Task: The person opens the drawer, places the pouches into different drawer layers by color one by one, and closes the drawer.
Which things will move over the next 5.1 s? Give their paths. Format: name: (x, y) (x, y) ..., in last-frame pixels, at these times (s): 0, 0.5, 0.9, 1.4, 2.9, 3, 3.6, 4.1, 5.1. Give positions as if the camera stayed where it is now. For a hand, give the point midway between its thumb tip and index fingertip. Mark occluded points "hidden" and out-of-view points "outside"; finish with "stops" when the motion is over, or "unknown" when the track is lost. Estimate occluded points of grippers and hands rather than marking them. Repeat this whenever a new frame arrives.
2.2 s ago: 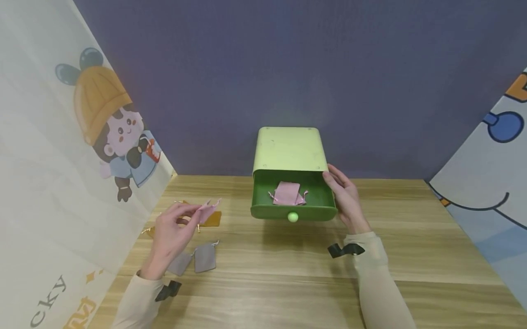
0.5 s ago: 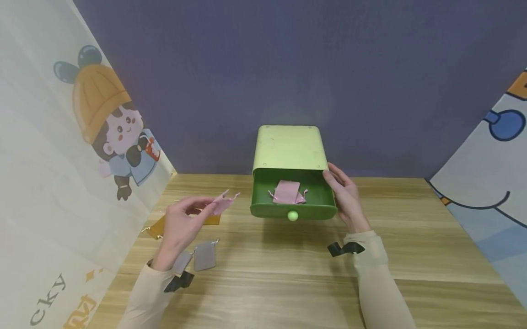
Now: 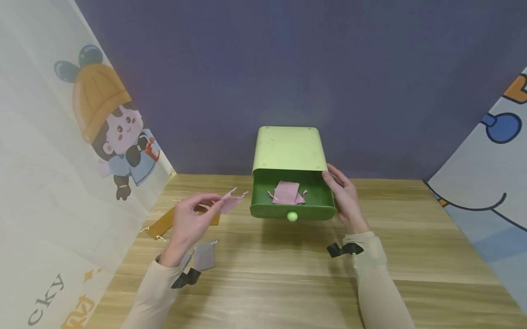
pink drawstring pouch: (231, 201) (238, 198) (245, 196) (253, 190) (277, 186) (279, 186) (281, 188) (275, 192) (275, 190)
left hand: (223, 201) (231, 198) (238, 195) (246, 190) (273, 184) (276, 184) (279, 183) (276, 184) (267, 194)

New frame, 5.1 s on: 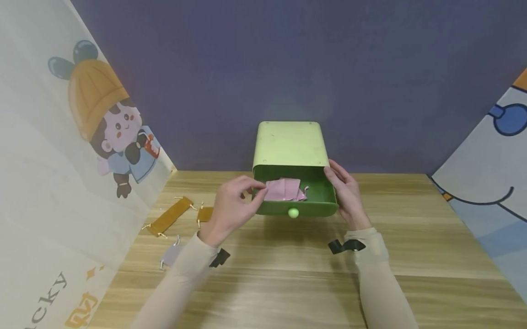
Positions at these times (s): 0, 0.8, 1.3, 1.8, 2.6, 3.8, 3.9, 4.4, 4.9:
green drawer with round knob: (294, 204) (294, 204) (294, 204) (294, 203) (294, 201) (293, 194) (293, 193) (293, 188) (292, 186)
left hand: (267, 191) (292, 217) (297, 218) (297, 217) (297, 214) (295, 207) (295, 206) (295, 201) (295, 198)

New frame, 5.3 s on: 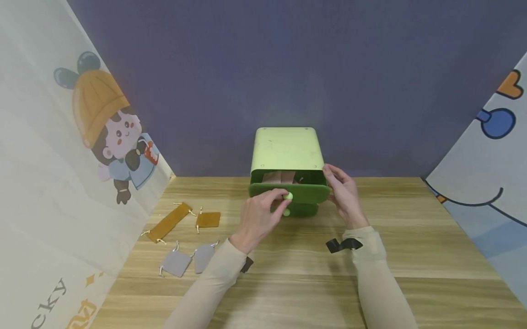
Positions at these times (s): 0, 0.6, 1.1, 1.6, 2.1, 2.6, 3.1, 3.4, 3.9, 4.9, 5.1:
green drawer with round knob: (289, 188) (289, 187) (289, 186) (290, 185) (290, 182) (289, 180) (289, 177) (288, 175) stops
left hand: (292, 199) (292, 198) (292, 197) (292, 195) (292, 192) (292, 190) (291, 186) (291, 183) (291, 181) (287, 184) (286, 191)

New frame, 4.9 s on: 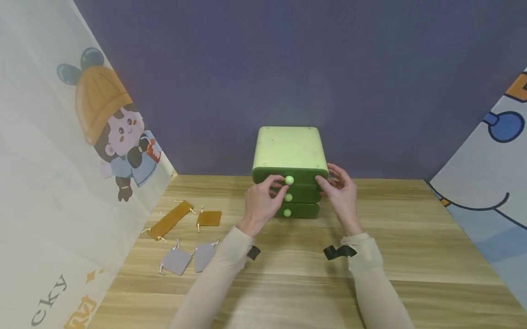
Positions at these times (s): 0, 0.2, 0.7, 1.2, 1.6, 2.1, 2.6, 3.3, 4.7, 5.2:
left hand: (289, 185) (287, 191) (289, 197) (291, 198) (292, 198) (292, 199) (292, 199) (293, 201) (293, 208) (293, 211)

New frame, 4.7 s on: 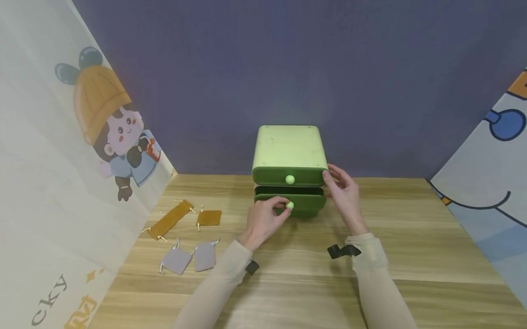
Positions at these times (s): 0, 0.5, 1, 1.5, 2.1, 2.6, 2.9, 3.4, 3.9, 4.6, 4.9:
green drawer with round knob: (291, 198) (291, 200) (291, 202) (291, 203) (291, 204) (291, 206) (292, 207) (292, 209) stops
left hand: (293, 207) (293, 210) (294, 214) (294, 216) (294, 218) (295, 221) (295, 223) (295, 228) (295, 231) stops

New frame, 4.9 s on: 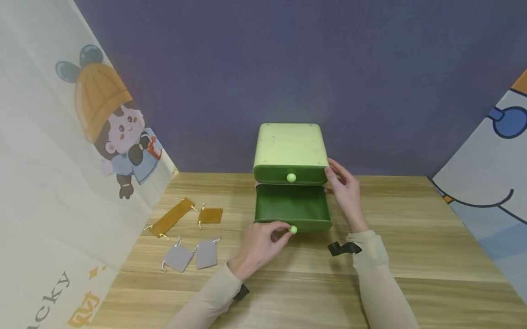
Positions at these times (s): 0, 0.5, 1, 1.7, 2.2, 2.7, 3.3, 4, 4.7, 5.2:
left hand: (295, 233) (289, 236) (270, 234) (253, 236) (234, 243) (214, 251) (209, 262) (211, 264) (209, 258) (209, 249)

